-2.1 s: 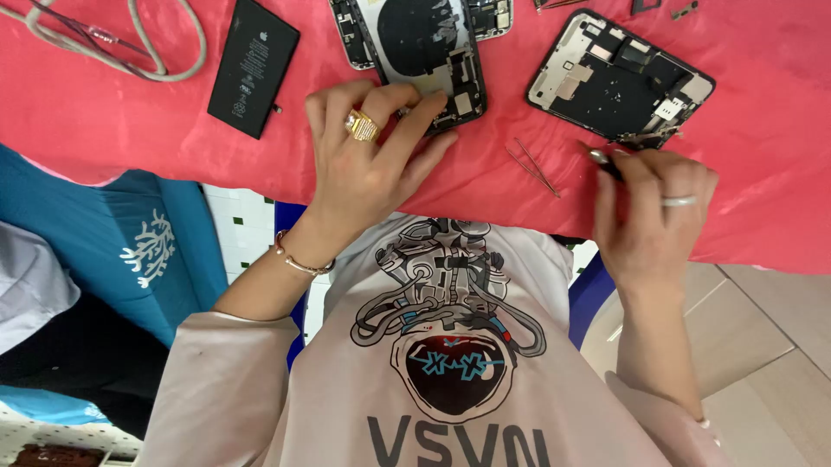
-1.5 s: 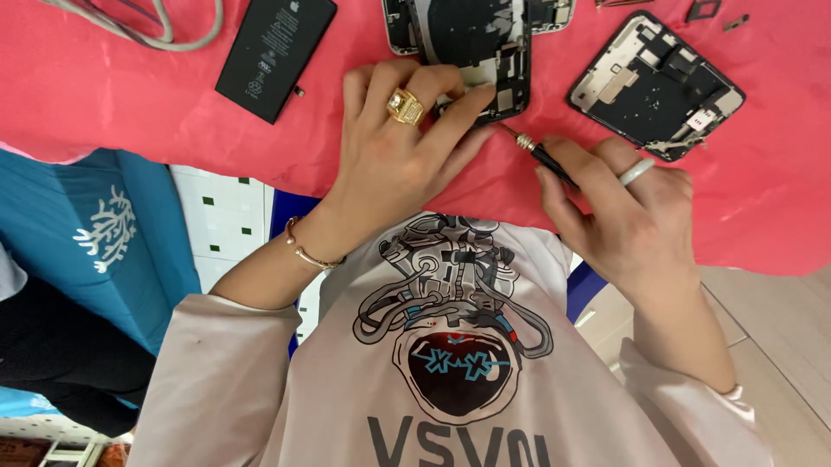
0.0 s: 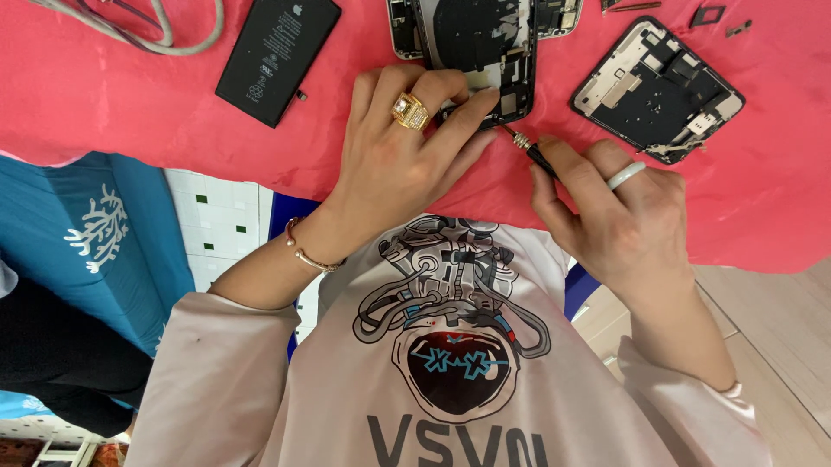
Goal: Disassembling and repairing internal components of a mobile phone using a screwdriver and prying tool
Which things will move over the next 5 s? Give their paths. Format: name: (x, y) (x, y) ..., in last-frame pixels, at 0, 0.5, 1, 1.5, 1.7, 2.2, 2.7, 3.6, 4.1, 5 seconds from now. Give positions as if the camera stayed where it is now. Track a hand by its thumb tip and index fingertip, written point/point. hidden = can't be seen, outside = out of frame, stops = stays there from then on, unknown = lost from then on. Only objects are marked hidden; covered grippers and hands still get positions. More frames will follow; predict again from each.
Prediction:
black precision screwdriver: (538, 156) (530, 151) (527, 150) (519, 144) (501, 133) hidden hidden (591, 150) (594, 158) hidden
metal tweezers: (565, 175) (565, 175) (565, 175) (565, 175) (565, 175) (565, 175) (565, 175) (565, 175) (555, 173) (535, 141)
black phone chassis with round charging coil: (478, 29) (479, 29) (478, 29) (475, 33) (471, 33) (464, 50) (464, 71) (482, 47) (497, 38) (492, 37)
left hand: (494, 117)/(489, 90) (493, 118)/(492, 92) (491, 118)/(488, 94) (486, 117)/(482, 100) (486, 116)/(479, 101) (480, 124)/(474, 104) (471, 134)/(464, 113) (499, 133)/(490, 105) (512, 119)/(509, 104) (502, 102)/(502, 95)
right hand: (543, 160)/(546, 138) (535, 159)/(544, 138) (533, 155)/(546, 137) (533, 156)/(553, 158) (537, 154)/(545, 162) (536, 147)/(546, 169) (550, 155)/(535, 163) (592, 159)/(604, 146) (564, 180)/(583, 168) (550, 151)/(554, 133)

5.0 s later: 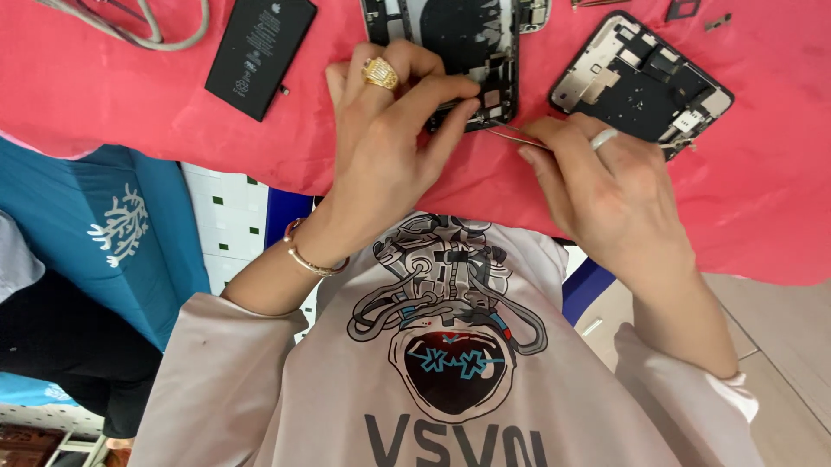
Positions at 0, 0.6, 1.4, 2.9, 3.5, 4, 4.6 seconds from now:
metal tweezers: (519, 137) (483, 121) hidden (480, 127) (495, 130) (517, 130) (517, 129)
left hand: (474, 94)/(475, 88) (461, 90)/(458, 84) (459, 90)/(456, 83) (467, 95)/(460, 88) (470, 99)/(469, 89) (476, 104)/(469, 96) (473, 102)/(468, 98)
right hand: (527, 145)/(531, 127) (512, 103)/(514, 121) (529, 93)/(511, 112) (511, 121)/(507, 121) (508, 145)/(511, 125) (514, 139)/(511, 128) (513, 131)/(514, 128)

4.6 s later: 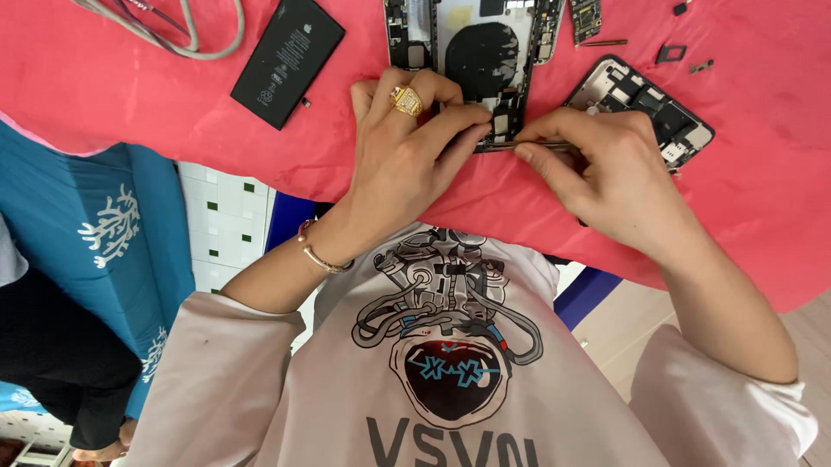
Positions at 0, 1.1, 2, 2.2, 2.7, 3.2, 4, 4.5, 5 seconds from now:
metal tweezers: (526, 145) (532, 151) (534, 159) (535, 159) (530, 163) (529, 166) (524, 180) (526, 181) (530, 176)
right hand: (520, 148)/(521, 144) (518, 155)/(521, 153) (519, 155)/(523, 155) (521, 154)/(523, 155) (514, 160)/(519, 156) (513, 167)/(518, 155) (507, 173)/(508, 163) (509, 174)/(513, 165) (517, 172)/(519, 165)

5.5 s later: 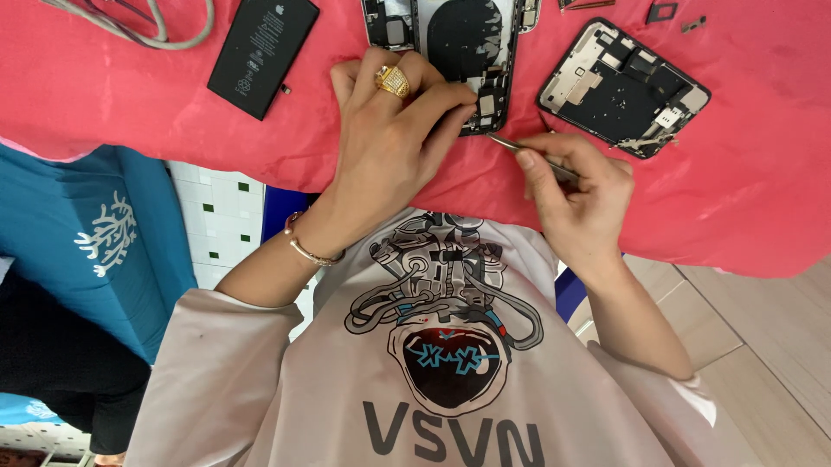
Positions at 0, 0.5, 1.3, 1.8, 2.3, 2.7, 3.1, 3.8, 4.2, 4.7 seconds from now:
metal tweezers: (535, 158) (552, 164) (587, 172) (584, 173) (580, 171) (581, 170) (582, 168) (579, 171) (580, 173) (623, 137)
black phone chassis with round charging coil: (465, 38) (474, 37) (515, 41) (518, 38) (514, 36) (514, 45) (516, 49) (504, 56) (512, 22) outside
left hand: (470, 98)/(469, 96) (490, 127)/(484, 89) (506, 110)/(510, 114) (490, 94)/(521, 96) (481, 99)/(513, 84) (492, 104)/(511, 95) (491, 107)/(517, 103) (502, 133)/(501, 117) (513, 97)/(515, 68) (543, 65)/(541, 29)
right hand: (523, 151)/(524, 148) (548, 158)/(548, 155) (584, 165)/(577, 166) (580, 165)/(574, 167) (577, 160)/(570, 166) (577, 160)/(570, 165) (579, 159)/(570, 163) (575, 160)/(570, 166) (575, 165)/(573, 164) (619, 125)/(612, 123)

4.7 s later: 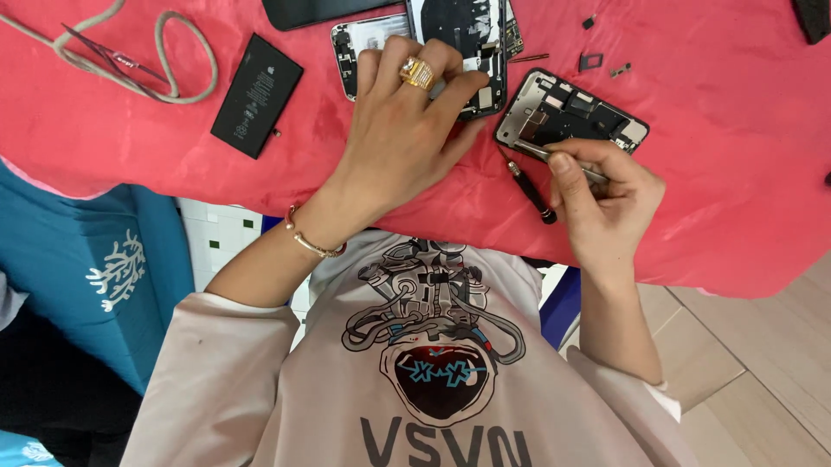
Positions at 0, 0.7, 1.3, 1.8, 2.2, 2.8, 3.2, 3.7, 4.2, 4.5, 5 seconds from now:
metal tweezers: (561, 162) (565, 149) (561, 145) (558, 145) (554, 157) (566, 166) (568, 163) (558, 157) (682, 132) (673, 126) (668, 132)
black phone chassis with round charging coil: (461, 26) outside stops
left hand: (484, 105)/(477, 77) (424, 109)/(394, 65) (453, 95)/(422, 12) (470, 132)/(458, 111) (514, 146)/(509, 120) (513, 148)/(524, 131) (500, 136)/(521, 129) (495, 133)/(508, 124) (478, 132)/(483, 124) (479, 135)/(483, 126) (502, 168)/(513, 167)
right hand: (555, 152)/(552, 151) (560, 136)/(555, 139) (559, 130)/(553, 133) (551, 126)/(546, 130) (555, 140)/(538, 144) (569, 153)/(553, 145) (564, 150)/(560, 147) (550, 144)/(549, 140) (673, 112)/(678, 117) (681, 123)/(681, 126) (512, 174)/(508, 171)

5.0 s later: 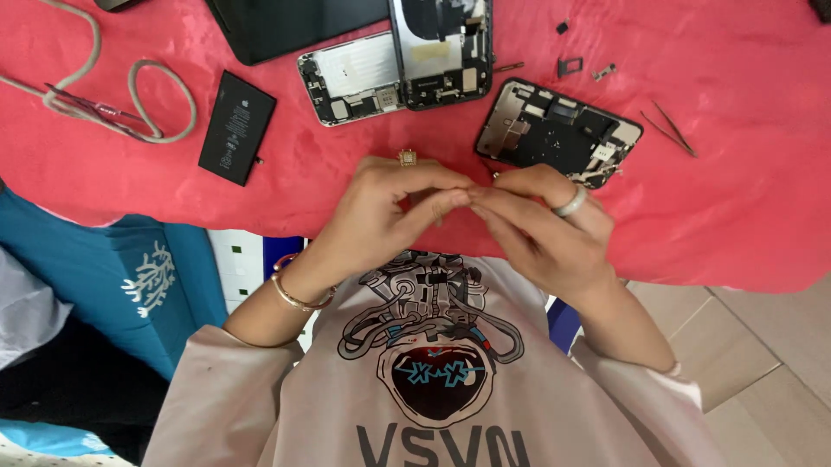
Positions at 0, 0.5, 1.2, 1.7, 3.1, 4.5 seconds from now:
left hand: (467, 193)/(479, 191) (458, 182)/(476, 181) (449, 85)/(442, 62) (438, 82)/(429, 63) (444, 91)/(434, 65) (482, 244)/(495, 238)
right hand: (479, 197)/(474, 195) (470, 177)/(473, 192) (480, 105)/(482, 108) (451, 87)/(451, 92) (465, 80)/(466, 94) (489, 238)/(495, 234)

